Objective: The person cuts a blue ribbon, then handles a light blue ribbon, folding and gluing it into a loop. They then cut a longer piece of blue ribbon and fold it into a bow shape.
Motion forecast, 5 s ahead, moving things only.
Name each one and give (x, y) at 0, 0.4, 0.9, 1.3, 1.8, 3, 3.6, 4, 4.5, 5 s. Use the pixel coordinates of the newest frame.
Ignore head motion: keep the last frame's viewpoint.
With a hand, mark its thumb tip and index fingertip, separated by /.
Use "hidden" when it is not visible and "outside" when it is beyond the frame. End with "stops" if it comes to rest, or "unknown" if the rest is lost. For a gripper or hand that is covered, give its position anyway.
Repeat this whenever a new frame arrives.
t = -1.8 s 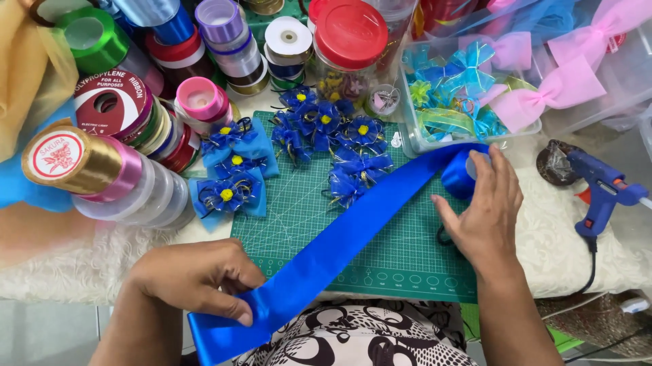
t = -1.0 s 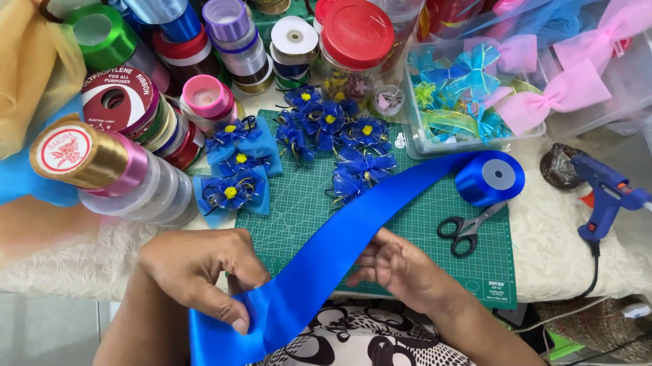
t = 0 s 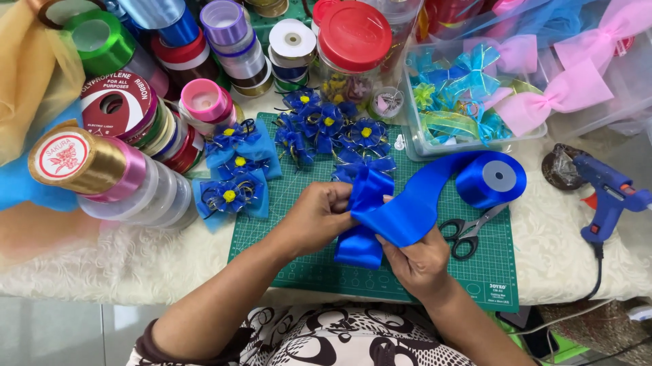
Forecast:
strip of royal blue satin ribbon: (372, 208) (379, 226) (375, 231) (368, 219) (364, 179) (415, 51) (416, 51) (420, 50) stops
left hand: (374, 214)/(378, 204) (378, 237)/(387, 225) (374, 228)/(379, 227) (362, 207)/(355, 221) (354, 165)/(337, 187) (399, 65)/(411, 43) (403, 61)/(421, 44) (409, 73)/(429, 62) (413, 77)/(435, 65) (417, 76)/(437, 74)
right hand: (379, 231)/(375, 227) (390, 240)/(382, 229) (384, 240)/(377, 237) (392, 248)/(389, 228) (399, 241)/(400, 218) (426, 60)/(436, 49) (432, 57)/(443, 53) (432, 50)/(442, 52) (439, 49)/(446, 54) (445, 48)/(458, 54)

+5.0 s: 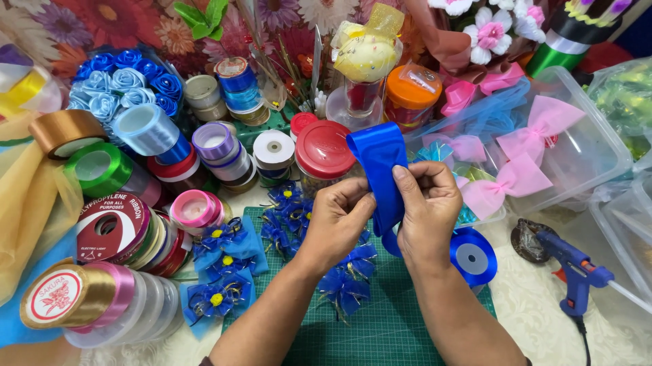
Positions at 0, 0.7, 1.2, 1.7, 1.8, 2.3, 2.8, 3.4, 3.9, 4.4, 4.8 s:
strip of royal blue satin ribbon: (381, 173) (367, 179) (372, 177) (369, 176) (368, 176) (361, 180) (355, 178) stops
left hand: (377, 194)/(393, 192) (362, 185)/(359, 180) (371, 186)/(368, 172) (362, 182)/(357, 172) (361, 181)/(356, 172) (373, 187)/(364, 172) (363, 183)/(356, 170) (361, 182)/(351, 180) (367, 182)/(360, 177) (369, 179)/(361, 165) (365, 179)/(356, 162)
right hand: (398, 167)/(410, 170) (392, 174)/(395, 162) (388, 175)/(393, 169) (384, 176)/(390, 169) (382, 177)/(389, 170) (377, 180)/(381, 176) (371, 190)/(377, 176) (377, 182)/(383, 179) stops

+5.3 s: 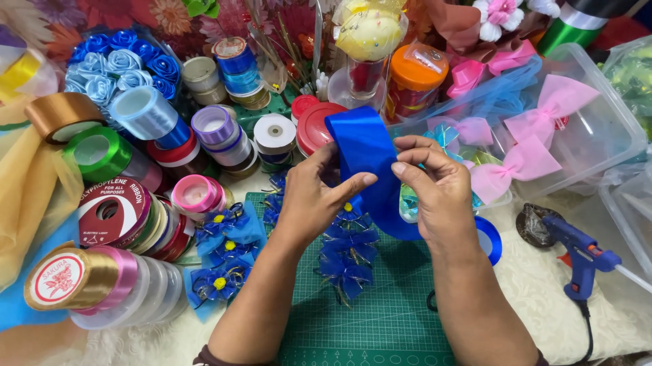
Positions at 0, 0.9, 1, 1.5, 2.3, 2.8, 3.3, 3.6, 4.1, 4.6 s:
strip of royal blue satin ribbon: (368, 161) (369, 246) (368, 246) (375, 243) (399, 252) (400, 256) (416, 264) stops
black-handled scissors: (433, 301) (433, 301) (433, 301) (433, 301) (510, 333) (536, 348) (456, 338) (456, 327) stops
left hand: (376, 173)/(354, 152) (369, 226)/(369, 222) (367, 223)/(368, 222) (370, 213)/(367, 220) (402, 221)/(397, 230) (404, 221)/(401, 226) (423, 231)/(419, 233) (426, 239)/(422, 240) (424, 243)/(420, 246) (424, 239)/(419, 241)
right hand: (393, 167)/(396, 162) (380, 224)/(376, 225) (383, 222)/(380, 223) (454, 300)/(456, 285) (511, 356)/(525, 347) outside/(562, 365) (468, 362)/(441, 359) (465, 352)/(437, 343) (461, 361)/(439, 347) (457, 357)/(441, 350)

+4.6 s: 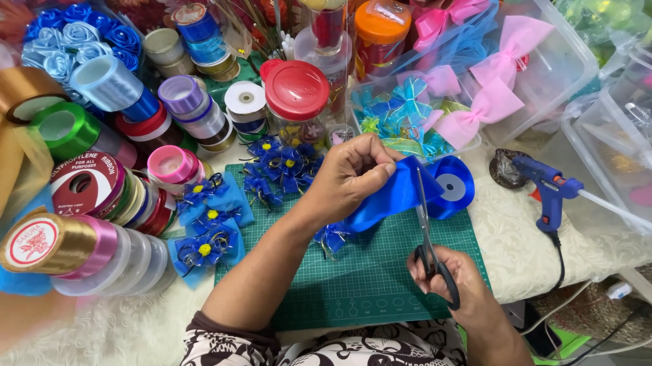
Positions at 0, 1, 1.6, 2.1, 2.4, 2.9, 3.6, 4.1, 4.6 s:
strip of royal blue satin ribbon: (388, 196) (389, 199) (389, 204) (390, 204) (390, 205) (390, 206) (390, 208) (390, 209) (332, 148)
black-handled scissors: (429, 245) (428, 248) (428, 249) (427, 248) (428, 250) (431, 250) (430, 249) (429, 249) (463, 272)
left hand: (393, 167)/(389, 170) (395, 170)/(391, 173) (398, 175)/(394, 177) (399, 174)/(392, 177) (399, 176)/(394, 179) (398, 178)/(393, 181) (399, 180)/(395, 183) (400, 179)/(395, 183) (320, 114)/(320, 113)
right hand: (433, 276)/(421, 279) (434, 278)/(425, 284) (431, 277)/(425, 285) (420, 279)/(425, 285) (433, 281)/(426, 289) (443, 282)/(428, 294) (440, 279)/(428, 292) (435, 280)/(430, 293) (480, 292)/(481, 278)

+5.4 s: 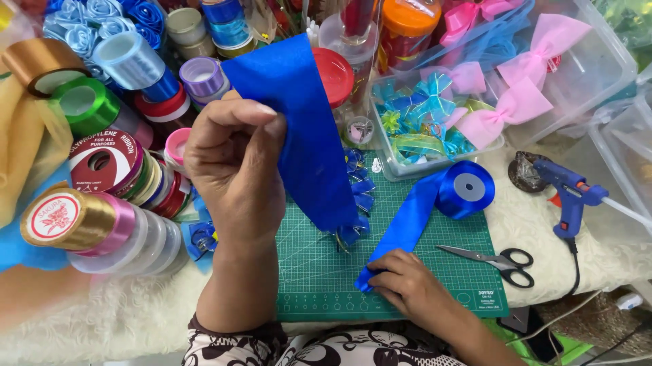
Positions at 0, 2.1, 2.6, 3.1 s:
roll of royal blue satin ribbon: (466, 190) (459, 189) (460, 196) (452, 197)
strip of royal blue satin ribbon: (304, 127) hidden hidden (88, 341)
right hand: (373, 293)/(368, 285) (443, 196)/(469, 162) (449, 214)/(474, 173) (441, 217)/(463, 171)

